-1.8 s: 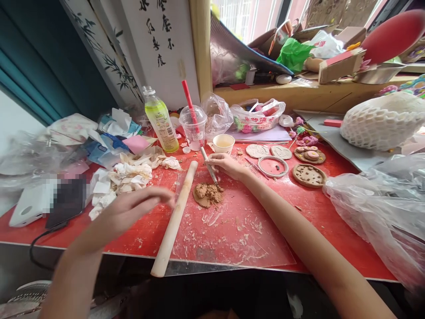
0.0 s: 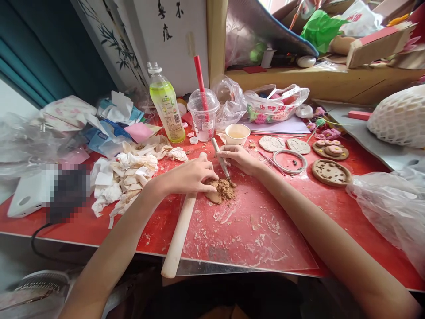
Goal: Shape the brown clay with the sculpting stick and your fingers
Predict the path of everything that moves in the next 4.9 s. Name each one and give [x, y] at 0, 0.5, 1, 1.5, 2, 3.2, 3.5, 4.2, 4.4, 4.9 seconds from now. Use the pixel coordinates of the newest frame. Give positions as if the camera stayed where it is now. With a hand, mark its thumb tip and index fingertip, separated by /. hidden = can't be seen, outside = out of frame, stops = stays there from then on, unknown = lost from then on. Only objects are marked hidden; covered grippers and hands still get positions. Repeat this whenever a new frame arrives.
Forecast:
gray sculpting stick: [222, 160] [222, 161] [221, 161] [221, 161] [225, 158] [226, 168] stops
small piece of brown clay: hidden hidden [213, 176] [212, 177] hidden [233, 134] [234, 131] [231, 130] [231, 129] hidden
left hand: [219, 190]/[216, 185] [216, 176]/[216, 176] [215, 170]/[221, 173] [213, 174]/[214, 176] [221, 178]/[221, 178] [236, 133]/[232, 132] [238, 129]/[234, 129] [235, 127]/[231, 127] [236, 124]/[231, 126] [224, 157]/[220, 160]
right hand: [218, 154]/[222, 158] [217, 154]/[221, 159] [217, 155]/[221, 159] [216, 156]/[221, 159] [224, 150]/[225, 153] [219, 163]/[226, 168] stops

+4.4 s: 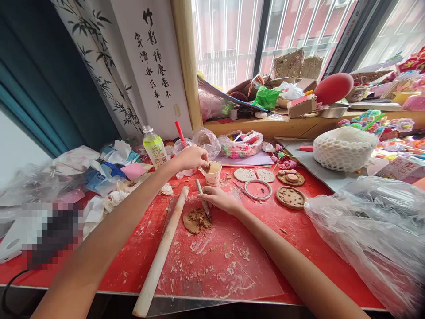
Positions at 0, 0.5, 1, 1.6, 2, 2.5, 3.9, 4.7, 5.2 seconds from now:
gray sculpting stick: [203, 198] [203, 200] [204, 200] [203, 199] [203, 199] [203, 200] [214, 196] stops
left hand: [208, 164]/[206, 165] [196, 192]/[194, 194] [196, 206]/[193, 205] [192, 224]/[198, 216] [193, 230]/[198, 220] [194, 230]/[200, 211] [193, 224]/[198, 216] [193, 224]/[197, 215] [192, 224]/[197, 212]
right hand: [197, 196]/[205, 200] [198, 196]/[204, 200] [198, 196]/[204, 201] [198, 196]/[205, 201] [198, 197]/[204, 201] [198, 196]/[203, 201] [208, 197]/[212, 201] [213, 194]/[216, 196] [211, 195]/[215, 196]

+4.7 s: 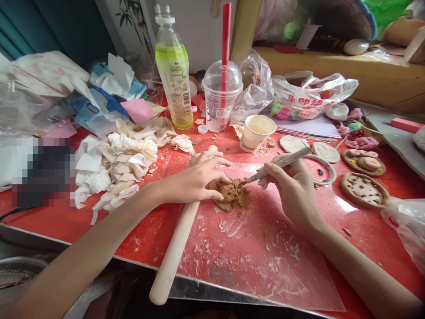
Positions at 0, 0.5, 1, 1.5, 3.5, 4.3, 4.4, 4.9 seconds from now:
gray sculpting stick: [276, 166] [273, 166] [263, 171] [265, 170] [266, 172] [277, 172] [275, 173] [270, 174]
right hand: [265, 165]/[268, 169] [264, 166]/[267, 168] [258, 168]/[260, 171] [260, 167]/[262, 169] [255, 170]/[257, 174] [263, 171]/[270, 174] [260, 173]/[267, 176] [257, 173]/[263, 176]

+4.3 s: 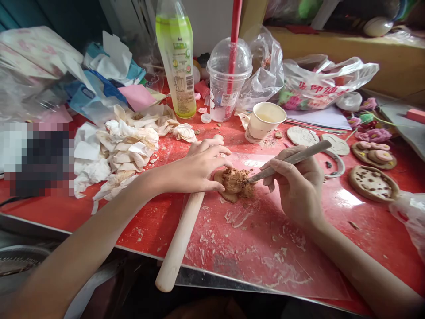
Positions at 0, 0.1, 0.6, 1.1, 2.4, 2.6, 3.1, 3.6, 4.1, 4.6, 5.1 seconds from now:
gray sculpting stick: [288, 162] [286, 163] [280, 165] [289, 160] [266, 163] [269, 162] [271, 162] [273, 160] [268, 162] stops
right hand: [272, 161]/[280, 164] [269, 163]/[277, 166] [265, 163]/[272, 166] [274, 158]/[283, 160] [257, 161]/[259, 167] [257, 161]/[259, 167] [261, 157]/[264, 162] [262, 156]/[266, 162] [259, 160]/[259, 165] [262, 163]/[263, 164] [261, 166]/[263, 166]

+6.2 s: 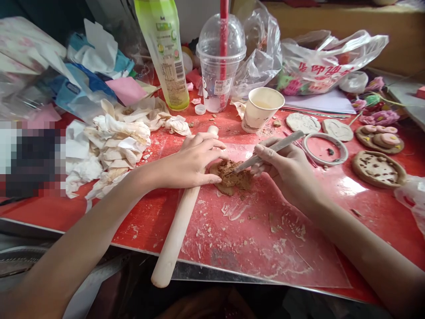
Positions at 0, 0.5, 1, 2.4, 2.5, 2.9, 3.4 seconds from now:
gray sculpting stick: [269, 152] [280, 146] [294, 143] [284, 149] stops
wooden rolling pin: [189, 198] [189, 198] [189, 198] [189, 198] [189, 198] [177, 198] [171, 194]
left hand: [223, 182]/[229, 162] [222, 181]/[229, 162] [222, 181]/[229, 162] [210, 159]/[225, 164] [203, 160]/[219, 170] [201, 168]/[210, 178] [215, 161]/[218, 145]
right hand: [260, 143]/[264, 150] [265, 140]/[272, 149] [280, 136]/[291, 147] [275, 142]/[284, 150] [273, 142]/[283, 149] [271, 142]/[282, 148] [270, 141]/[280, 148]

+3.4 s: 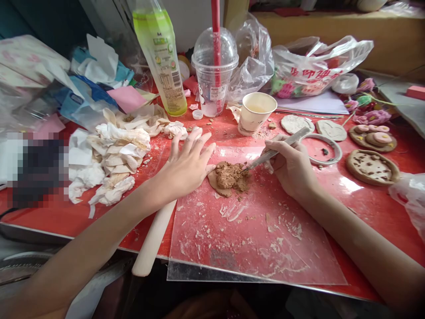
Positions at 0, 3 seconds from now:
wooden rolling pin: [171, 197] [170, 182]
left hand: [213, 164]/[215, 148] [155, 242]/[162, 234]

